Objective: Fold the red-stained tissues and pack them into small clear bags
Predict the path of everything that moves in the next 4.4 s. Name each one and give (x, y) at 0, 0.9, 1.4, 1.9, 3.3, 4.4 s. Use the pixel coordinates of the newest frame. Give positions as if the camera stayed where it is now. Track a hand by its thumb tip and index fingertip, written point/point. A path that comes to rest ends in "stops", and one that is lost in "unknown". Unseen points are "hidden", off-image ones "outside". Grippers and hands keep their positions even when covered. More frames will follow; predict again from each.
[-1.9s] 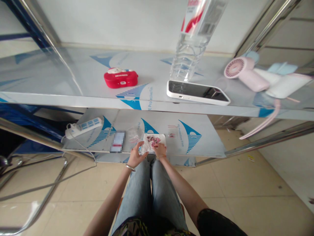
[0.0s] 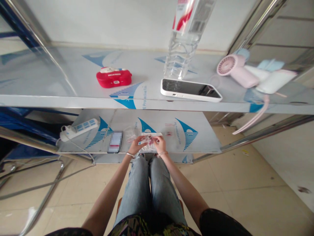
right hand: (153, 139)/(152, 138) (150, 145)/(148, 144) (153, 140)/(151, 138) (152, 139)/(150, 138) (150, 144)/(151, 144) (151, 138)/(150, 138)

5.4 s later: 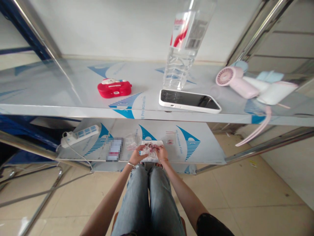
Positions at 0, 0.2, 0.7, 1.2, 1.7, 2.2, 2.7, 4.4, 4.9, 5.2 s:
small clear zip bag: (146, 150) (148, 150) (146, 149) (151, 151) (155, 151) (156, 151) (156, 151) (169, 140) stops
left hand: (148, 154)/(146, 147) (149, 154)/(147, 147) (149, 150)/(145, 147) (150, 146)/(149, 147) (152, 147)/(150, 148) (153, 147)/(152, 148) (155, 148)/(154, 149) (158, 137)/(158, 137) (135, 145)/(134, 141) (132, 144)/(134, 143)
right hand: (156, 148)/(155, 147) (154, 145)/(153, 145) (151, 153)/(150, 144) (155, 147)/(154, 146) (161, 146)/(161, 146) (162, 146)/(161, 146) (160, 147)/(159, 148) (175, 138)/(172, 136) (160, 146)/(162, 139) (148, 152)/(147, 146)

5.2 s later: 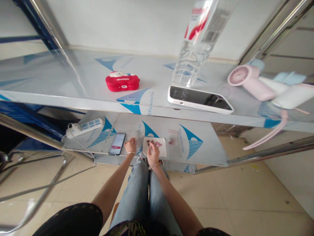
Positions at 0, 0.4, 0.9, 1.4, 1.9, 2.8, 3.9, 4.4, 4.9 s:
small clear zip bag: (136, 142) (142, 145) (148, 150) (149, 153) (150, 154) (150, 157) (149, 151) stops
left hand: (135, 140)/(136, 139) (141, 144)/(142, 142) (147, 151)/(148, 147) (146, 151)/(148, 152) (148, 152)/(150, 151) (150, 163)/(154, 150) (152, 153)/(149, 146) (153, 152)/(150, 145) (152, 151)/(149, 145)
right hand: (150, 149)/(149, 143) (143, 147)/(142, 144) (149, 148)/(147, 147) (151, 151)/(149, 152) (153, 153)/(153, 153) (153, 162)/(151, 155) (159, 147)/(158, 146) (155, 143)/(156, 144) (160, 146)/(161, 146)

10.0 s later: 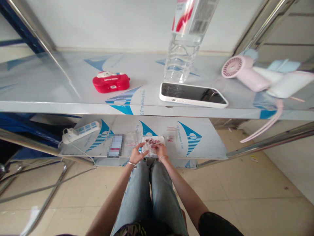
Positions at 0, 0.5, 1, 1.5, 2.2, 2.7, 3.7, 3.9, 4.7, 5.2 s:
small clear zip bag: (146, 148) (145, 148) (147, 146) (139, 148) (141, 147) (141, 153) (151, 160) (152, 159) (172, 148) (172, 136)
left hand: (148, 151)/(146, 144) (147, 150)/(145, 144) (149, 149)/(147, 142) (142, 149)/(139, 144) (145, 149)/(142, 142) (147, 152)/(142, 145) (149, 148)/(148, 149) (151, 148)/(150, 150) (167, 146)/(167, 148) (166, 137)/(167, 134)
right hand: (154, 148)/(153, 147) (157, 146)/(155, 145) (152, 141)/(151, 139) (147, 143)/(148, 144) (143, 140)/(143, 141) (145, 148)/(144, 149) (156, 147)/(156, 147) (156, 149)/(155, 148) (170, 146)/(170, 148) (174, 133)/(172, 133)

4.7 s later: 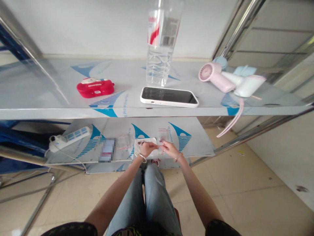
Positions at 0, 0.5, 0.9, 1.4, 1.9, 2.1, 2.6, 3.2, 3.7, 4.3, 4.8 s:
small clear zip bag: (160, 147) (162, 137) stops
small clear zip bag: hidden hidden hidden (123, 143) (123, 146) (121, 148) (132, 156) (143, 157) stops
left hand: (157, 146)/(158, 148) (157, 138)/(158, 135) (130, 144)/(129, 140) (122, 149)/(123, 148) (123, 151)/(124, 152) (120, 152)/(122, 153) (131, 159)/(134, 152) (142, 158)/(143, 155) (143, 156)/(144, 158) stops
right hand: (160, 146)/(160, 148) (165, 134)/(163, 133) (165, 136)/(163, 131) (158, 142)/(158, 137) (140, 155)/(138, 153) (135, 156)/(133, 154) (133, 157)/(131, 154) (144, 153)/(144, 155) (145, 155)/(144, 158) stops

